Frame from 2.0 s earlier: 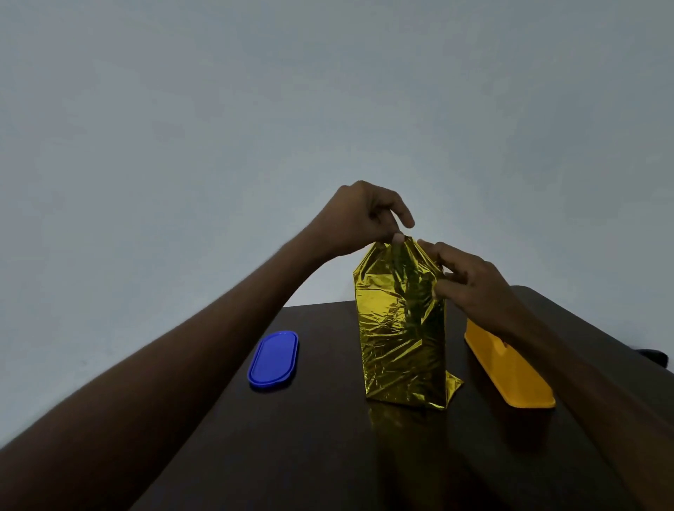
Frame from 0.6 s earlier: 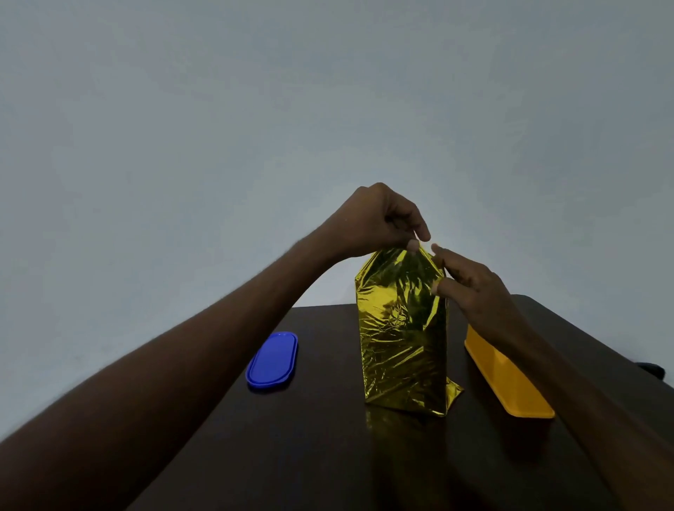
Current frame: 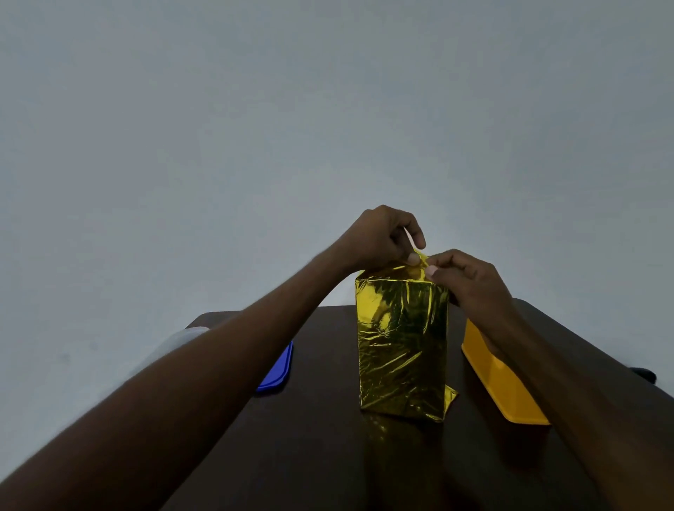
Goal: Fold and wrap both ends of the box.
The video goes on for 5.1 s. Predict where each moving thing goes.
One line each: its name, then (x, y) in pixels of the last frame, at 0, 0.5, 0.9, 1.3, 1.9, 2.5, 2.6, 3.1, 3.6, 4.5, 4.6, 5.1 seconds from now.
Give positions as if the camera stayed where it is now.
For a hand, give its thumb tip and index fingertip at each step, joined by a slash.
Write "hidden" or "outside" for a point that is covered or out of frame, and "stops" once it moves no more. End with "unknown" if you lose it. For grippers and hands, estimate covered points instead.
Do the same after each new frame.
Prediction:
left hand: (416, 261)/(417, 246) (382, 234)/(372, 245) (381, 257)/(371, 267) (382, 257)/(374, 264) (381, 259)/(373, 264) (384, 265)/(379, 268) (384, 267)/(379, 269) (379, 268)/(374, 271) (377, 267)/(373, 270) (374, 273)/(376, 260) (373, 269)/(373, 253) (422, 305)/(416, 269)
right hand: (428, 269)/(424, 268) (432, 271)/(421, 269) (430, 268)/(425, 261) (431, 268)/(430, 267) (419, 258)/(427, 269) (423, 265)/(426, 267) (422, 265)/(424, 267) (418, 258)/(427, 264) (422, 260)/(425, 265) (421, 267)/(430, 254) (421, 267)/(430, 250) (424, 263)/(435, 241)

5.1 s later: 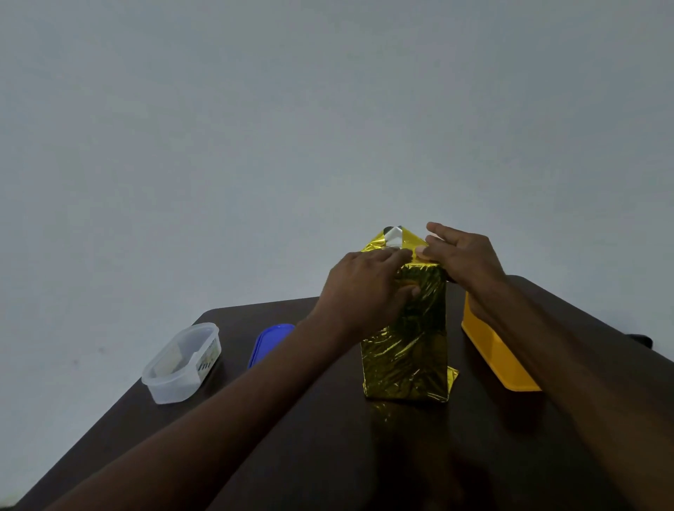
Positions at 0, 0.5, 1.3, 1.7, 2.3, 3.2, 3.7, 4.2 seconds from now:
piece of clear tape: hidden hidden hidden (533, 333) (538, 346) (423, 249) hidden hidden
left hand: (420, 284)/(411, 250) (423, 288)/(411, 253) (428, 288)/(413, 256) (428, 289)/(413, 257) (432, 290)/(417, 256) (428, 285)/(414, 250) stops
right hand: (419, 244)/(430, 223) (497, 278)/(504, 279) (525, 300)/(535, 309) (538, 337)/(541, 339) (532, 341)/(536, 351) (418, 246)/(439, 252) (424, 238)/(426, 257) (423, 247)/(420, 265)

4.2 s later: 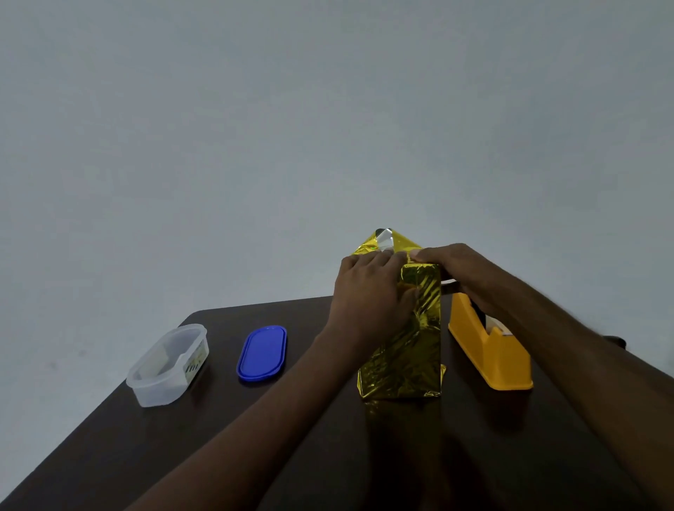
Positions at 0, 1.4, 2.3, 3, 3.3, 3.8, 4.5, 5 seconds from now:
piece of clear tape: hidden hidden (517, 333) (518, 339) (518, 348) (510, 292) (370, 237) (365, 251)
left hand: (417, 288)/(403, 255) (417, 290)/(402, 256) (417, 291)/(401, 259) (417, 291)/(401, 259) (418, 290)/(404, 258) (431, 286)/(406, 254) (435, 273)/(404, 249) (434, 275)/(405, 249)
right hand: (412, 250)/(409, 267) (498, 319)/(517, 321) (517, 330)/(529, 340) (516, 344)/(522, 351) (513, 346)/(521, 351) (510, 292)/(510, 295) (364, 241)/(370, 238) (361, 257)/(363, 252)

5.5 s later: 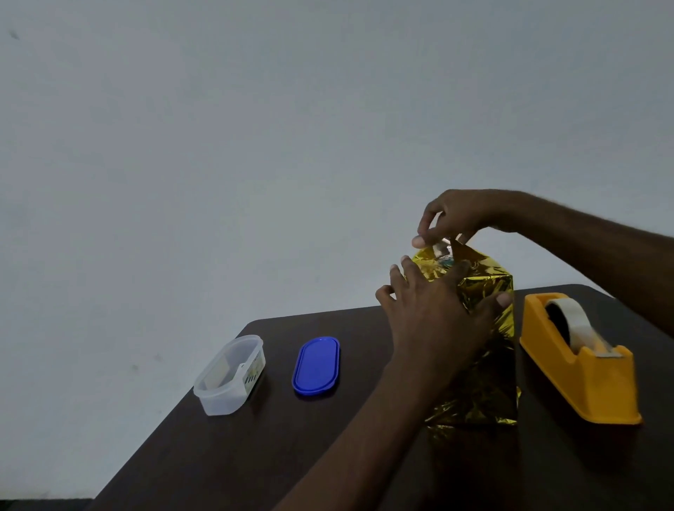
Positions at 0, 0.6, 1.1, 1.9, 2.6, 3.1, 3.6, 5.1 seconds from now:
box wrapped in gold foil: (469, 340) (467, 340) (467, 340) (465, 340) (464, 341) (458, 352) stops
left hand: (506, 293)/(467, 259) (504, 296)/(466, 259) (501, 299)/(461, 259) (501, 293)/(465, 259) (425, 260)/(399, 249) (419, 251)/(409, 225) (426, 274)/(423, 251) (425, 263)/(426, 266)
right hand: (414, 248)/(422, 238) (416, 268)/(422, 268) (412, 269)/(418, 271) (447, 217)/(458, 214) (477, 266)/(452, 261) (436, 301)/(455, 267) (471, 292)/(457, 268) (481, 266)/(481, 273)

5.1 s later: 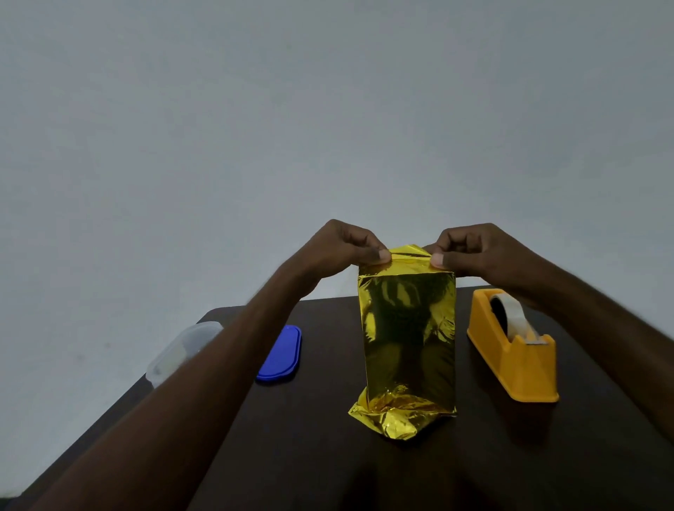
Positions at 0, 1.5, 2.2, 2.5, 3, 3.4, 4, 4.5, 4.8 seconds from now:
piece of clear tape: hidden hidden hidden hidden hidden (548, 355) (545, 367) (498, 248) (408, 236)
left hand: (384, 254)/(385, 257) (420, 266)/(419, 250) (413, 298)/(400, 255) (412, 302)/(400, 257) (412, 300)/(400, 256) (410, 300)/(401, 257) (411, 299)/(401, 256) (415, 303)/(403, 257) (410, 299)/(399, 254)
right hand: (434, 259)/(434, 266) (438, 256)/(422, 256) (493, 287)/(497, 301) (529, 333)/(544, 317) (539, 306)/(545, 321) (555, 355)/(547, 369) (543, 366)/(539, 377) (502, 250)/(499, 260) (407, 236)/(413, 247)

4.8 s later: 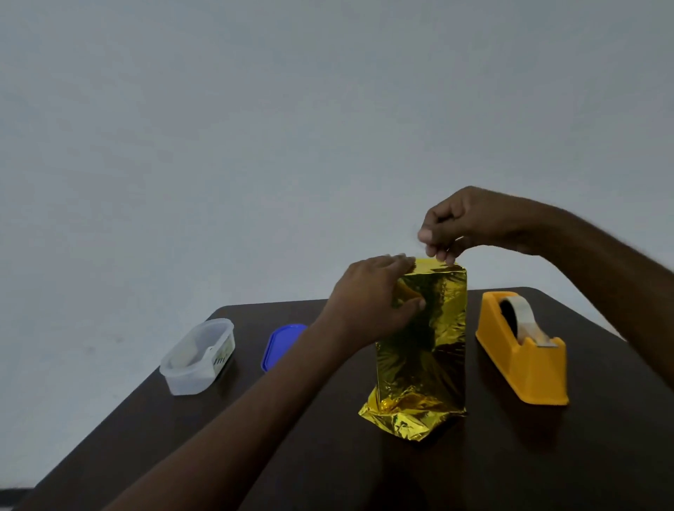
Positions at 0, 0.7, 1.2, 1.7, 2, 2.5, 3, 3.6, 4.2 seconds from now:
box wrapped in gold foil: (421, 337) (420, 339) (421, 339) (420, 338) (420, 338) (419, 339) (418, 338) (417, 333) (375, 332)
piece of clear tape: (422, 236) (405, 247) (404, 261) (422, 259) hidden hidden hidden hidden hidden
left hand: (423, 298)/(412, 254) (422, 284)/(389, 258) (422, 287)/(391, 262) (420, 288)/(391, 258) (423, 281)/(393, 272) (392, 261)/(382, 267) (395, 257)/(390, 265) (413, 332)/(385, 291) (398, 308)/(380, 267)
right hand: (422, 236)/(426, 247) (402, 246)/(417, 254) (396, 260)/(418, 262) (422, 255)/(437, 259) (415, 256)/(418, 268) (414, 258)/(417, 265) (422, 258)/(415, 262) (434, 268)/(454, 247) (400, 334)/(392, 260)

